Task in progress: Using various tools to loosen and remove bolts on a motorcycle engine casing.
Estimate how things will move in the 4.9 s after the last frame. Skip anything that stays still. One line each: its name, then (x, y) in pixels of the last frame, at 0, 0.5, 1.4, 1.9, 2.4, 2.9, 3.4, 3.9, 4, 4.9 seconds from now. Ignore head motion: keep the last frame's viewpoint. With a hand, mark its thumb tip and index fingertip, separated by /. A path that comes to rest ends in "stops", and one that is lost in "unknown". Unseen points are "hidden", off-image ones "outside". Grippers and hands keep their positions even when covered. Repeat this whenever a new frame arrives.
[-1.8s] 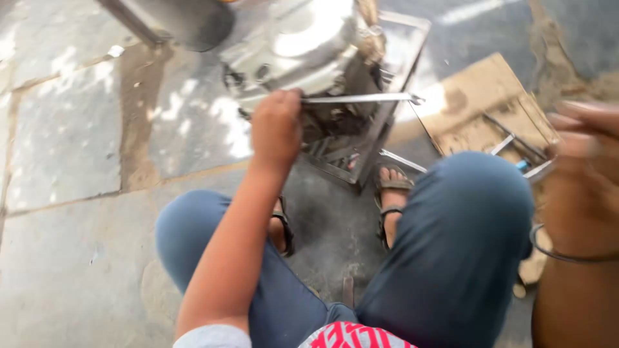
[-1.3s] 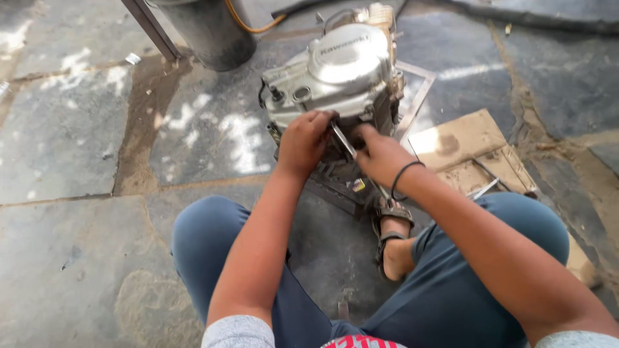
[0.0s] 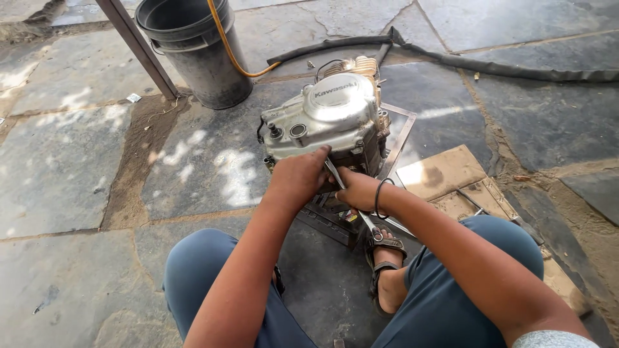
long silver ring spanner: (348, 193) (349, 194) (368, 164) (359, 176) (350, 173) (364, 160) (365, 159) (355, 175) (361, 160) (356, 175)
left hand: (327, 173)/(326, 146) (319, 168)/(326, 148) (318, 158)/(322, 152) (310, 160)/(314, 159) (315, 162)/(317, 162) (316, 162)/(318, 160) (314, 162)/(318, 157) (315, 160)/(317, 159) (313, 158)/(316, 155) (320, 164)/(320, 164)
right hand: (336, 194)/(333, 181) (345, 194)/(344, 181) (385, 166)/(385, 165) (370, 190)/(358, 167) (372, 195)/(355, 168) (377, 162)/(375, 155) (377, 165)/(375, 157) (370, 188)/(352, 166) (376, 167)/(358, 153) (373, 192)/(359, 172)

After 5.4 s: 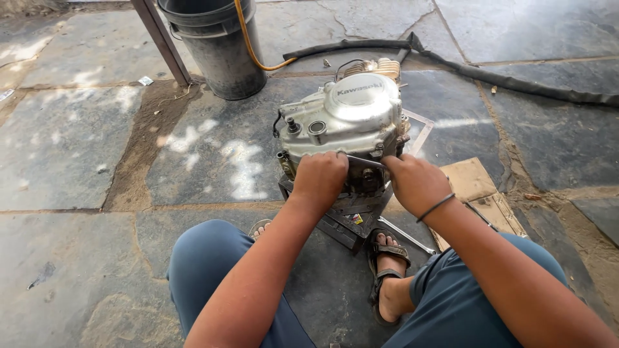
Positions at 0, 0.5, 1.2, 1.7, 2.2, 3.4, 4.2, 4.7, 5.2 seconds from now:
long silver ring spanner: (379, 164) (355, 207) (375, 187) (384, 180) (377, 187) (373, 189) stops
right hand: (394, 172)/(387, 164) (357, 209)/(353, 196) (369, 196)/(373, 199) (383, 188)/(393, 179) (373, 202)/(389, 191) (369, 213)/(388, 197) (370, 213)/(388, 199) stops

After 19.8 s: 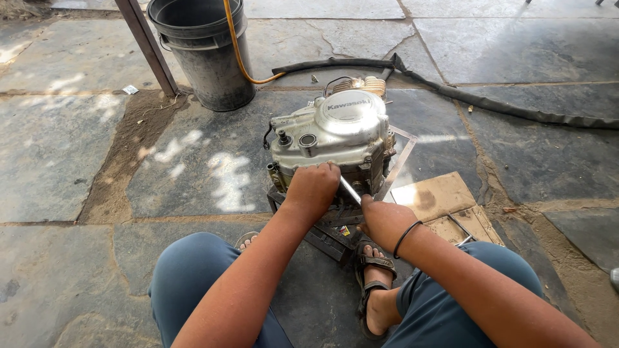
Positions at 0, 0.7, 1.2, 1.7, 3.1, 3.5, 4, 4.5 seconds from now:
long silver ring spanner: (361, 201) (360, 201) (360, 201) (361, 202) (357, 203) (355, 195) (372, 174) (357, 196)
right hand: (360, 227)/(371, 209) (360, 228)/(372, 209) (360, 228)/(371, 209) (361, 226)/(370, 207) (355, 212)/(349, 197) (363, 214)/(349, 177) (387, 183)/(369, 168) (368, 215)/(359, 185)

